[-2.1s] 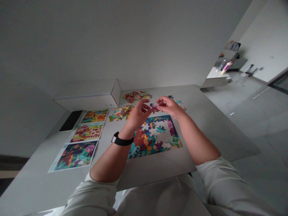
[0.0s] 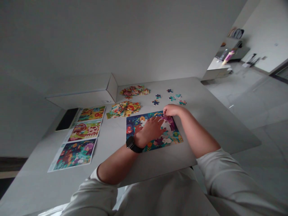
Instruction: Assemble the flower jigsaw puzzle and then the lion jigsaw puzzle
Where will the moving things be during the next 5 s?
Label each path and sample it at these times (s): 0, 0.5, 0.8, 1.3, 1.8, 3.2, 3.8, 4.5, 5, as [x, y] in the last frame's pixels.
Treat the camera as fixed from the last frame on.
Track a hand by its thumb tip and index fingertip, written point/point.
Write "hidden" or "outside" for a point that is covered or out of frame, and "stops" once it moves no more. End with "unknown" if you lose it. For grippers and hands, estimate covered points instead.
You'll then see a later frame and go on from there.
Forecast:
pink and teal puzzle piece: [183, 103] [183, 103] [183, 103] [183, 103] [183, 103] [174, 98] [155, 104] [161, 104] [169, 118]
left hand: [164, 129]/[164, 122] [165, 129]/[164, 122] [165, 129]/[165, 122] [165, 129]/[165, 122] [164, 131]/[165, 121] [157, 126]/[156, 119] [154, 107]/[151, 107] [158, 114]/[156, 113] [158, 129]/[157, 122]
right hand: [167, 117]/[164, 118] [167, 117]/[164, 117] [167, 116]/[165, 117] [168, 117]/[164, 116] [169, 117]/[168, 116] [173, 99]/[174, 95] [156, 106]/[157, 102] [160, 102]/[163, 100] [168, 116]/[172, 114]

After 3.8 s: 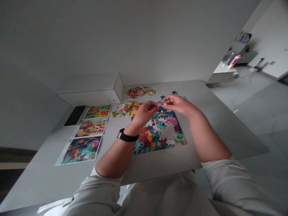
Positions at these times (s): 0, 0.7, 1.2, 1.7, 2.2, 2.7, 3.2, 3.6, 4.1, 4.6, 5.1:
pink and teal puzzle piece: [161, 105] [167, 105] [174, 120] [171, 127] stops
teal leaf puzzle piece: [157, 128] [157, 128] [162, 129] hidden hidden hidden hidden hidden [157, 119] [156, 122] [160, 120]
left hand: [160, 107]/[157, 107] [163, 115]/[161, 114] [162, 130]/[162, 123] [159, 121]/[160, 116] [165, 132]/[170, 128] [165, 134]/[168, 130] [165, 135]/[168, 130] [166, 135]/[169, 130] [156, 119]/[159, 115] [153, 125]/[153, 119] [156, 117]/[157, 115]
right hand: [162, 106]/[163, 103] [167, 103]/[169, 101] [173, 117]/[177, 115] [170, 125]/[173, 123] [172, 125]/[172, 123] [171, 124]/[171, 122] [171, 124]/[171, 122] [173, 123]/[172, 122] [174, 120]/[173, 119] [174, 118]/[173, 118] [172, 117]/[170, 117]

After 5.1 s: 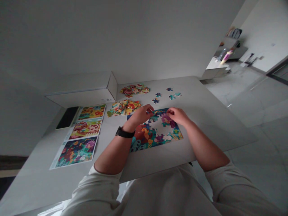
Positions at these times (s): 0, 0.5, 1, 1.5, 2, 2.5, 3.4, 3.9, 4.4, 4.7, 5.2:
teal leaf puzzle piece: [154, 116] [157, 114] [159, 117] [158, 118] [159, 115] [159, 115] [167, 125] stops
left hand: [151, 115]/[153, 112] [151, 110]/[154, 108] [157, 113]/[157, 112] [156, 117]/[156, 116] [155, 117]/[157, 116] [154, 116]/[158, 114] [163, 125]/[165, 118] [164, 125]/[167, 120] [163, 125]/[166, 121] [162, 124]/[163, 119] [160, 133]/[166, 134]
right hand: [167, 114]/[166, 114] [160, 115]/[162, 115] [160, 116]/[161, 116] [160, 118]/[160, 115] [162, 117]/[160, 116] [160, 119]/[160, 116] [171, 127]/[167, 123] [169, 128]/[169, 126] [170, 130]/[169, 127] [171, 129]/[169, 127] [171, 127]/[171, 125]

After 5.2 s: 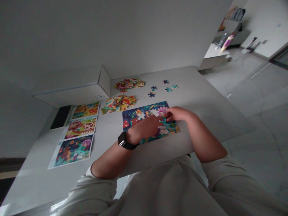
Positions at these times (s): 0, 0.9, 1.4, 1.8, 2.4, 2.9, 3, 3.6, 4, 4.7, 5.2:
light turquoise puzzle piece: [175, 87] [175, 87] [175, 87] [174, 88] [168, 97] [152, 116] [152, 115] [159, 124] stops
left hand: [156, 128]/[163, 128] [141, 139]/[144, 123] [135, 120]/[137, 115] [135, 119]/[137, 115] [138, 115]/[140, 110] [152, 116]/[149, 117] [152, 117]/[149, 117] [146, 119]/[147, 114] [148, 121]/[149, 116] [151, 127]/[155, 126] [153, 130]/[155, 129]
right hand: [168, 121]/[168, 119] [164, 121]/[159, 112] [177, 86]/[176, 84] [176, 93]/[174, 87] [168, 100]/[170, 99] [153, 119]/[155, 116] [153, 118]/[154, 115] [158, 123]/[159, 120] [159, 123]/[159, 120] stops

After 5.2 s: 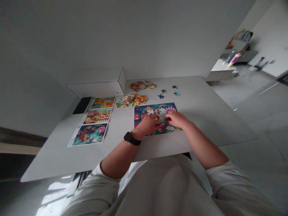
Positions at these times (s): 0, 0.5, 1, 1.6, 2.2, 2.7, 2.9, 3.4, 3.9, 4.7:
dark blue and purple puzzle piece: [161, 97] [161, 97] [161, 97] [161, 96] [157, 108] [161, 104] [160, 105] [149, 109] [148, 112] [149, 113]
left hand: [160, 127]/[162, 126] [151, 116]/[154, 115] [145, 111]/[148, 110] [141, 108]/[143, 101] [155, 109]/[153, 106] [141, 102]/[138, 99] [140, 102]/[137, 99] [144, 106]/[142, 101] [146, 110]/[147, 108] [147, 114]/[149, 112]
right hand: [167, 122]/[165, 121] [166, 123]/[164, 122] [163, 98]/[165, 97] [162, 98]/[162, 93] [160, 108]/[160, 103] [163, 105]/[164, 101] [162, 106]/[163, 102] [152, 111]/[150, 110] [153, 113]/[151, 111] [153, 114]/[153, 113]

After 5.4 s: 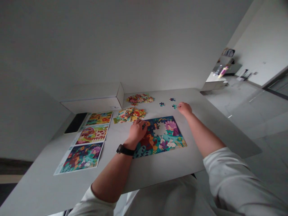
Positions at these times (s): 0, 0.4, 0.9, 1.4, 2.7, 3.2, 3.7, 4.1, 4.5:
teal and navy puzzle piece: [175, 106] [173, 107] [162, 115] [153, 125] [153, 123] [158, 126] [157, 129] stops
left hand: [146, 125]/[147, 124] [146, 124]/[147, 122] [150, 124]/[150, 121] [151, 123]/[148, 123] [150, 123]/[146, 122] [152, 125]/[151, 123] [150, 124]/[151, 122] [151, 125]/[151, 123] [154, 132]/[154, 129]
right hand: [177, 108]/[177, 107] [174, 110]/[174, 108] [163, 117]/[164, 116] [155, 125]/[155, 123] [155, 127]/[156, 125] [159, 129]/[159, 126] [159, 132]/[159, 129] stops

